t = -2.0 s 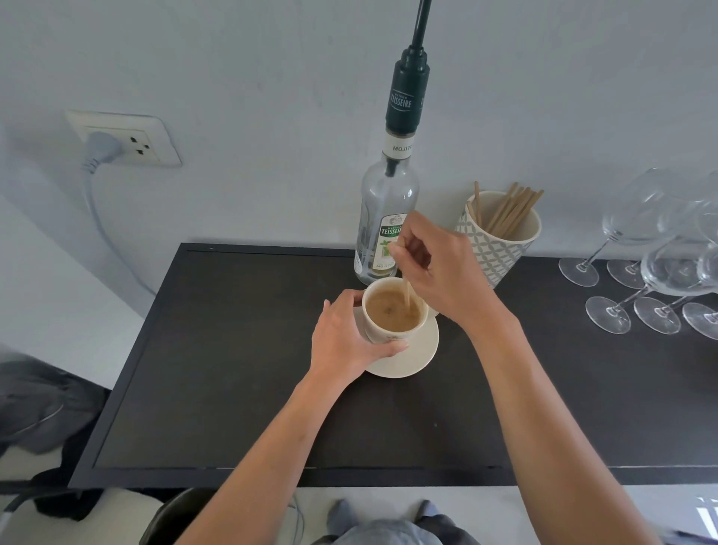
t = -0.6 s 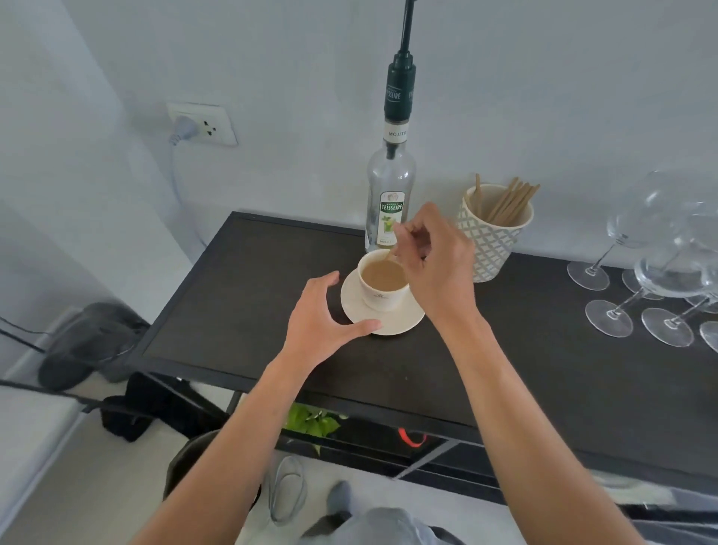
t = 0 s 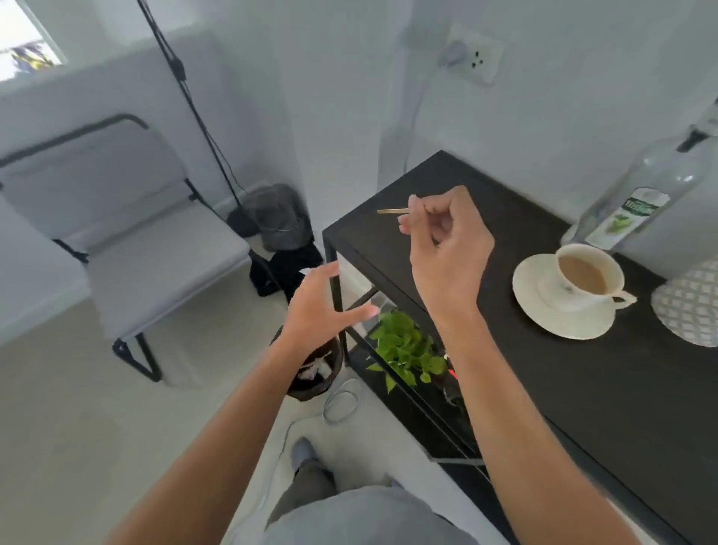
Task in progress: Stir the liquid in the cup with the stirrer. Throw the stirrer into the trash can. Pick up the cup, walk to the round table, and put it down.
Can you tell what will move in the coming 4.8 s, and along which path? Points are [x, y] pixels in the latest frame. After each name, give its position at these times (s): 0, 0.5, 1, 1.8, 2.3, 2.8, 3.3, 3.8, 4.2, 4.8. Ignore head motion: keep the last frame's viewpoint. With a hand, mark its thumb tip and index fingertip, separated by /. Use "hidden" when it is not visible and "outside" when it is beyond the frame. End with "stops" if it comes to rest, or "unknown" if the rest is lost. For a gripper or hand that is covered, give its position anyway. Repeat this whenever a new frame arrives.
wooden stirrer: [395, 211] [246, 274] [290, 355] [296, 375] stops
left hand: [379, 306]/[342, 263] [255, 339]/[236, 336] [266, 392]/[258, 403] [275, 380]/[275, 383] [277, 372]/[271, 381] [248, 313]/[240, 315] [234, 211]/[233, 213] [376, 189]/[370, 183] [518, 283]/[508, 244] [534, 327]/[555, 285]
right hand: [420, 197]/[425, 210] [261, 267]/[266, 272] [296, 358]/[297, 358] [294, 386]/[299, 381] [294, 368]/[299, 371] [269, 305]/[272, 311] [252, 195]/[257, 203] [421, 180]/[421, 180] [590, 279]/[609, 279] [549, 333]/[631, 328]

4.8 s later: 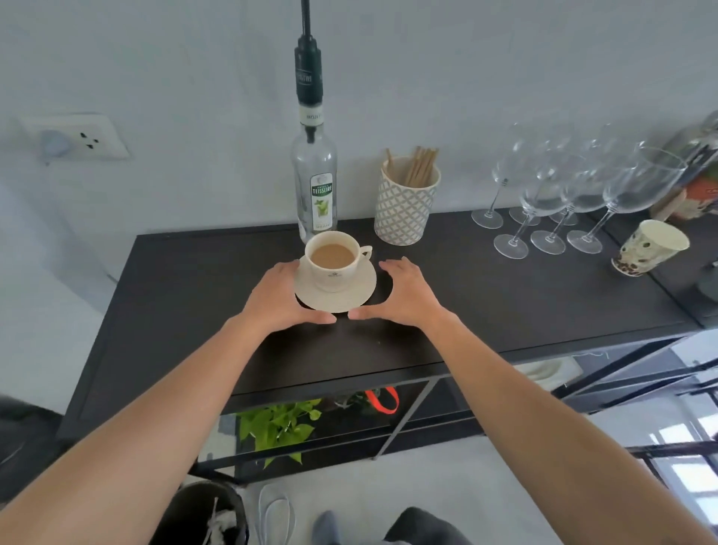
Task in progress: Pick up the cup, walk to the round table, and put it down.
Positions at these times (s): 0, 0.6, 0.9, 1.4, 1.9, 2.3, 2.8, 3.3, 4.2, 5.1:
white coffee cup: [333, 261] [333, 261] [333, 261] [333, 260] [330, 261] [299, 256] [188, 280] outside hidden hidden
white saucer: [334, 287] [334, 287] [334, 287] [335, 285] [332, 287] [303, 284] [204, 311] outside hidden hidden
left hand: [338, 321]/[323, 278] [338, 317]/[301, 251] [338, 316]/[300, 250] [337, 315]/[302, 245] [333, 312]/[296, 234] [305, 313]/[266, 232] [220, 345]/[133, 260] outside unknown
right hand: [349, 313]/[382, 264] [350, 314]/[363, 252] [348, 315]/[360, 246] [346, 315]/[352, 241] [343, 314]/[353, 241] [316, 313]/[323, 241] [235, 343]/[222, 248] [5, 508]/outside unknown

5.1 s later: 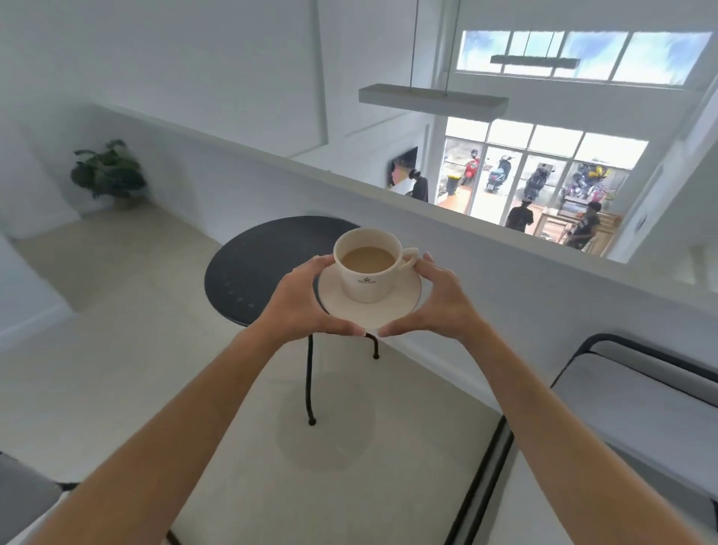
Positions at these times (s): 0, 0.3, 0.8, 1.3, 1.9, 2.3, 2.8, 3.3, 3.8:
white coffee cup: [368, 264] [308, 219] [246, 180] [243, 156] [261, 148] [270, 171] [280, 209] [293, 243] [297, 251]
white saucer: [369, 294] [311, 243] [247, 199] [243, 170] [257, 160] [264, 181] [273, 216] [286, 249] [291, 256]
left hand: [368, 327]/[346, 260] [308, 266]/[291, 218] [240, 216]/[237, 179] [237, 183]/[237, 151] [247, 169]/[259, 141] [249, 188]/[270, 165] [257, 220]/[280, 199] [271, 254]/[292, 233] [278, 263]/[296, 240]
right hand: [376, 332]/[391, 257] [317, 268]/[330, 216] [250, 217]/[266, 187] [242, 183]/[258, 157] [249, 171]/[276, 151] [254, 194]/[286, 175] [264, 230]/[297, 214] [274, 263]/[309, 248] [279, 264]/[319, 253]

